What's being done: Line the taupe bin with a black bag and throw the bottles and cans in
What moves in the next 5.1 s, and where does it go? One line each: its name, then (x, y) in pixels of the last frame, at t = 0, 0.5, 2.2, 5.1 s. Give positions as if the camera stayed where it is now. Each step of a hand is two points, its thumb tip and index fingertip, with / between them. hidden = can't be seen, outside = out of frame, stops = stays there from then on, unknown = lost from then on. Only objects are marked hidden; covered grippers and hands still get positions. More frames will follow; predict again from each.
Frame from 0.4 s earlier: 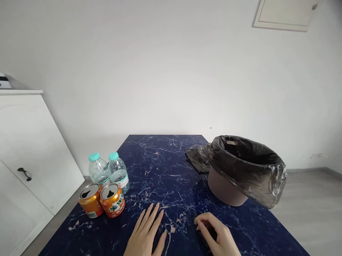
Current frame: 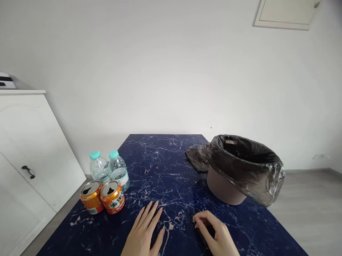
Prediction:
taupe plastic bin: (230, 180) (230, 180) (230, 180) (203, 179)
black bin liner bag: (244, 166) (244, 166) (244, 166) (209, 171)

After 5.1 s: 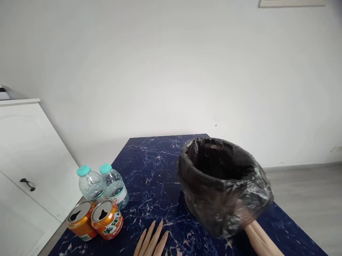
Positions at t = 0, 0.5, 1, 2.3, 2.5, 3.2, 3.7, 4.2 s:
taupe plastic bin: (215, 192) (188, 189) (186, 189) (187, 197) stops
black bin liner bag: (223, 185) (190, 182) stops
clear water bottle with teal cap: (92, 187) (92, 187) (92, 187) (117, 172) (118, 174) (129, 110) (194, 146) (197, 164)
right hand: (237, 214)/(233, 205) (207, 188)/(204, 188) (211, 185)/(209, 185) (214, 185)/(214, 183) (214, 185)/(216, 185) (214, 181)/(213, 182) (231, 168)/(217, 170) (222, 160)/(213, 146)

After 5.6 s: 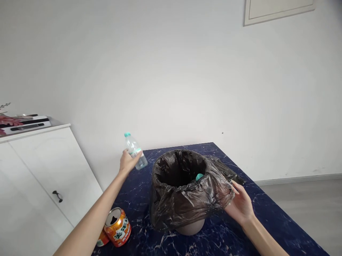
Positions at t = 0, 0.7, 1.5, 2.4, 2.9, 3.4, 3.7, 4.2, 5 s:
clear water bottle with teal cap: (136, 151) (180, 156) (186, 176) stops
orange soda can: (118, 227) (118, 227) (118, 227) (125, 222) (155, 159) (178, 171) (178, 181) stops
orange soda can: (102, 238) (102, 238) (102, 238) (102, 238) (102, 238) (102, 238) (102, 238) (102, 238) (113, 164)
left hand: (141, 151)/(135, 149) (189, 170)/(182, 146) (181, 162)/(180, 153) (121, 229)/(128, 200) (162, 165)/(151, 147) (183, 182)/(178, 160) (179, 178)/(177, 160) (126, 175)/(123, 171) (115, 173)/(84, 155)
right hand: (231, 184)/(226, 180) (238, 184)/(225, 178) (239, 186)/(230, 184) (236, 188)/(229, 189) stops

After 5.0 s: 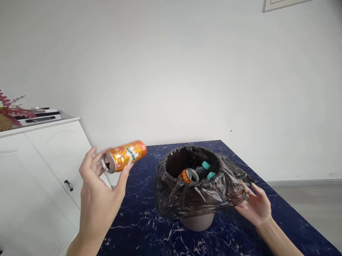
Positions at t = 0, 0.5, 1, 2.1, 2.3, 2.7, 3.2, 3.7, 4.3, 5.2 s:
black bin liner bag: (198, 188) (198, 188) (198, 188) (198, 188) (197, 187) (198, 186) (195, 155) (196, 157) (191, 164) (196, 165)
orange soda can: (125, 156) (195, 163) (190, 149) (187, 171) (187, 171) (187, 171) hidden hidden hidden hidden
left hand: (128, 164)/(97, 144) (198, 163)/(204, 146) (194, 150)/(200, 137) (164, 147)/(165, 149) (160, 160)/(169, 170) (162, 160)/(163, 157) (146, 135)/(145, 131) (146, 152)/(147, 148) (143, 151)/(144, 154) (160, 144)/(151, 156)
right hand: (249, 185)/(241, 184) (248, 183)/(239, 186) (246, 184)/(240, 187) (247, 184)/(238, 186) (249, 183)/(234, 179) (252, 170)/(239, 166) (264, 132)/(263, 131) (279, 155)/(272, 154) (273, 162)/(266, 165) unknown

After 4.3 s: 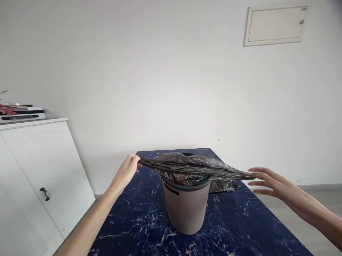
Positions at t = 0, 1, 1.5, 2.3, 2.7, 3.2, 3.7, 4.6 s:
black bin liner bag: (188, 168) (194, 167) (192, 170) (187, 174) (189, 172) (191, 169) (196, 168) (195, 169)
left hand: (142, 156)/(142, 159) (160, 149)/(151, 160) (172, 148)/(165, 158) (185, 153)/(180, 156) (195, 141)/(186, 154) (192, 152)/(179, 132) (190, 161)/(191, 158) (181, 145)/(175, 150)

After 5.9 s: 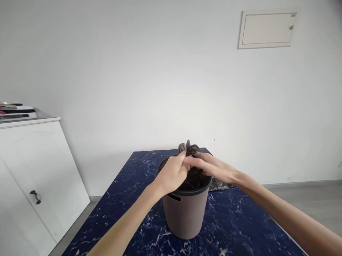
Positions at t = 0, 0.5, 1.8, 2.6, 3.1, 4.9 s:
black bin liner bag: (192, 172) (194, 165) (187, 171) (190, 176) (188, 172) (176, 176)
left hand: (192, 158)/(193, 166) (202, 168)/(199, 175) (187, 156)/(191, 155) (184, 170)/(185, 162) (184, 154)/(184, 155) (142, 185)/(149, 187)
right hand: (186, 159)/(198, 167) (193, 140)/(197, 159) (204, 161)/(190, 159) (210, 164)/(198, 164) (201, 154)/(201, 161) (185, 184)/(183, 175)

